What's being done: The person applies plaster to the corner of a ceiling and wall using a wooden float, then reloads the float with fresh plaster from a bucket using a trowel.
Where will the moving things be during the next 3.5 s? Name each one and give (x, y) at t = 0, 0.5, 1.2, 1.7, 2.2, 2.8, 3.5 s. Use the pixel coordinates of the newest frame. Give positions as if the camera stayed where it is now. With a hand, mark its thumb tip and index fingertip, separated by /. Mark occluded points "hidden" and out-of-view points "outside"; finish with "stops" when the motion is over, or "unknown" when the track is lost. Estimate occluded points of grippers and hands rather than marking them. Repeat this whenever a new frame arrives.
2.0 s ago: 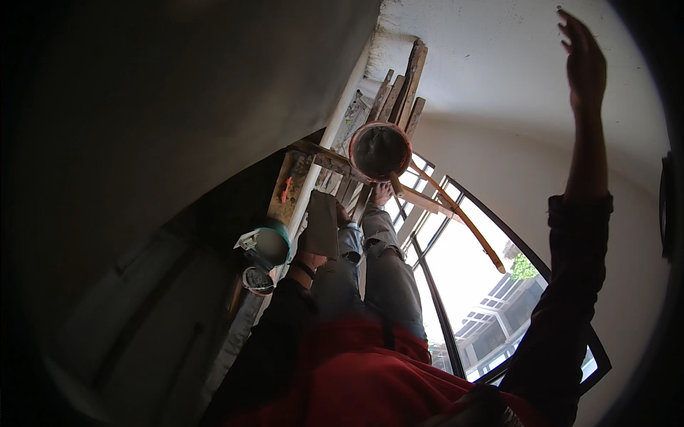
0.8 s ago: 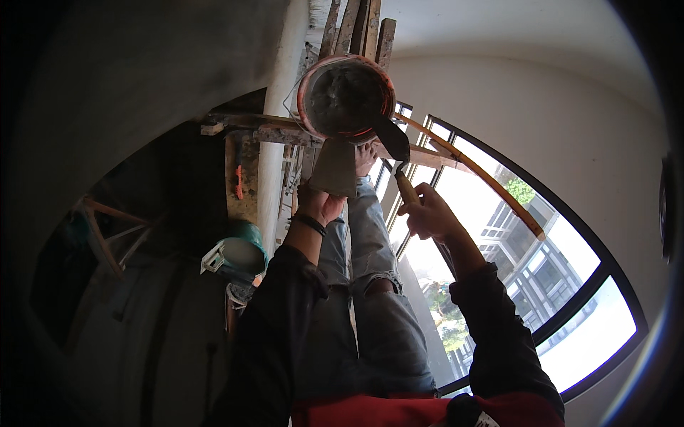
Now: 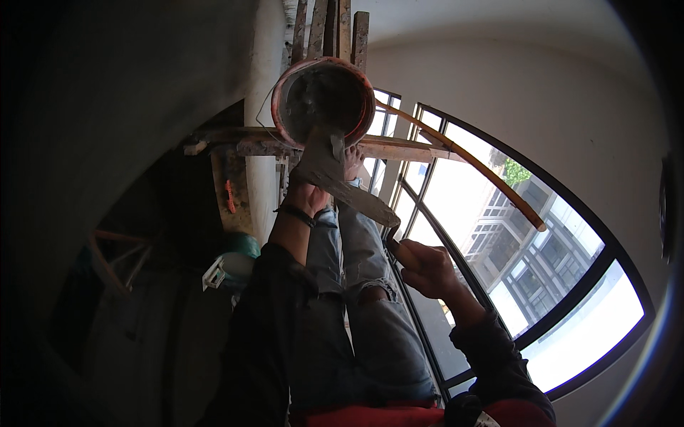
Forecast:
rectangular wooden plastering float: (322, 158) (307, 176) (278, 194) (284, 180) (299, 154) (305, 153) (273, 235)
metal trowel with wooden handle: (371, 208) (356, 146) (326, 126) (339, 129) (342, 169) (329, 209) (358, 144)
left hand: (311, 154)/(321, 145) (314, 185)/(322, 177) (272, 195)/(286, 188) (270, 176)/(284, 171) (291, 158)/(301, 147) (304, 165)/(318, 157) (269, 241)/(293, 223)
right hand: (405, 271)/(401, 246) (372, 190)/(374, 177) (365, 135)/(370, 139) (380, 160)/(378, 156) (382, 261)/(382, 230) (368, 299)/(374, 272) (347, 154)/(355, 155)

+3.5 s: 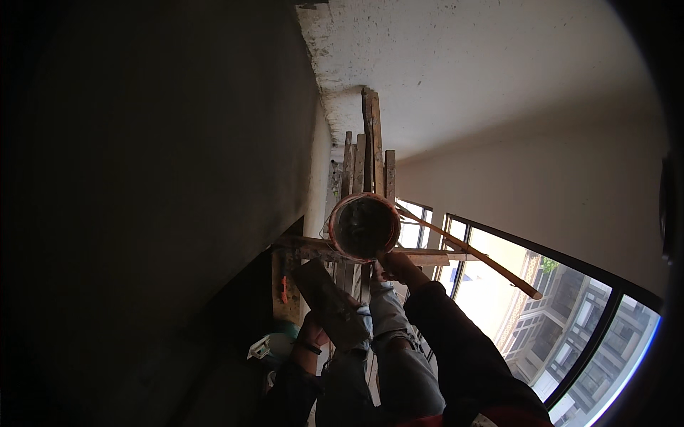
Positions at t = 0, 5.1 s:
rectangular wooden plastering float: (330, 304) (333, 17)
left hand: (327, 307)/(343, 299) (328, 18)/(315, 18)

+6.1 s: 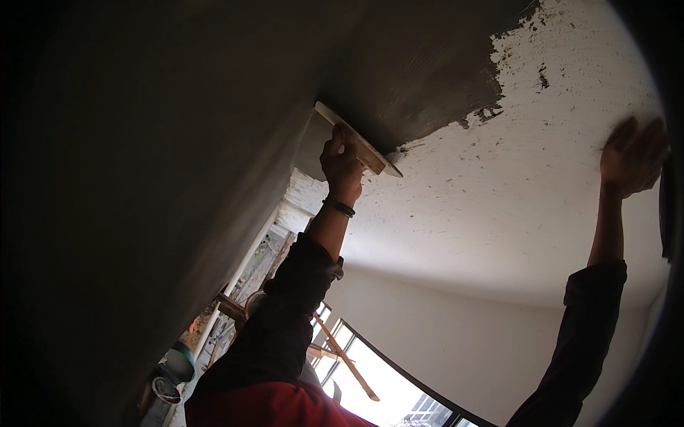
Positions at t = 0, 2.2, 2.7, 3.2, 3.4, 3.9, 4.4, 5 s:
rectangular wooden plastering float: (359, 140) (311, 192) (319, 185) (337, 162) (347, 148) (422, 71) outside outside
left hand: (354, 138)/(345, 124) (313, 192)/(307, 185) (315, 184)/(312, 176) (328, 164)/(323, 150) (340, 147)/(335, 133) (406, 61)/(402, 51) outside outside

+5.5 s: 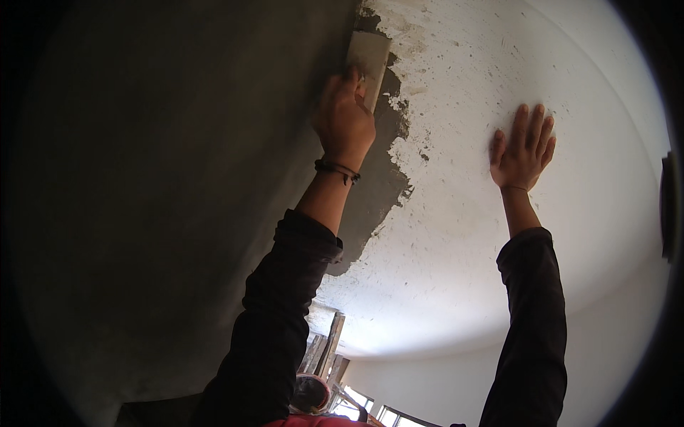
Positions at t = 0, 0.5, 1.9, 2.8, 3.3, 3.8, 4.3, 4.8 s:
rectangular wooden plastering float: (363, 77) (399, 91) (412, 146) (372, 90) (398, 176) (361, 144) (378, 146) (388, 214)
left hand: (363, 94)/(360, 73) (390, 104)/(397, 91) (397, 158)/(409, 142) (364, 101)/(369, 84) (384, 193)/(394, 172) (355, 160)/(357, 138) (369, 162)/(373, 143) (380, 230)/(383, 210)

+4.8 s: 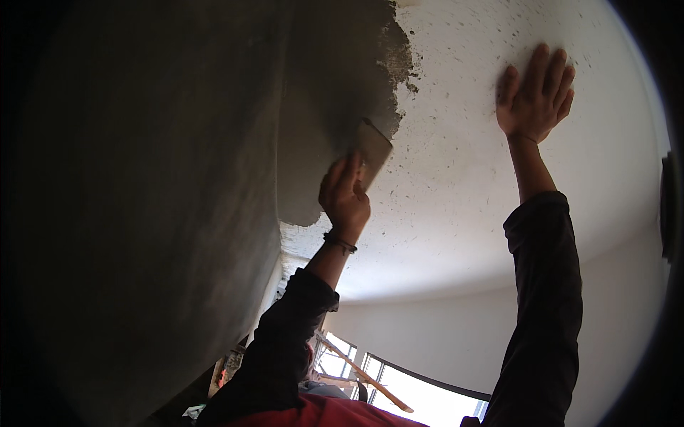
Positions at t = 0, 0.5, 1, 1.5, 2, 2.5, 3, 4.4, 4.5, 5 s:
rectangular wooden plastering float: (364, 159) (310, 114) (374, 204) (368, 184) (329, 189) (408, 135) (312, 205) (328, 151) (338, 130) (315, 216)
left hand: (354, 178)/(357, 154) (304, 131)/(304, 107) (366, 216)/(373, 197) (362, 198)/(364, 179) (321, 186)/(316, 178) (402, 151)/(389, 130) (305, 204)/(300, 198) (321, 152)/(314, 144) (338, 131)/(326, 119) (308, 211)/(303, 207)

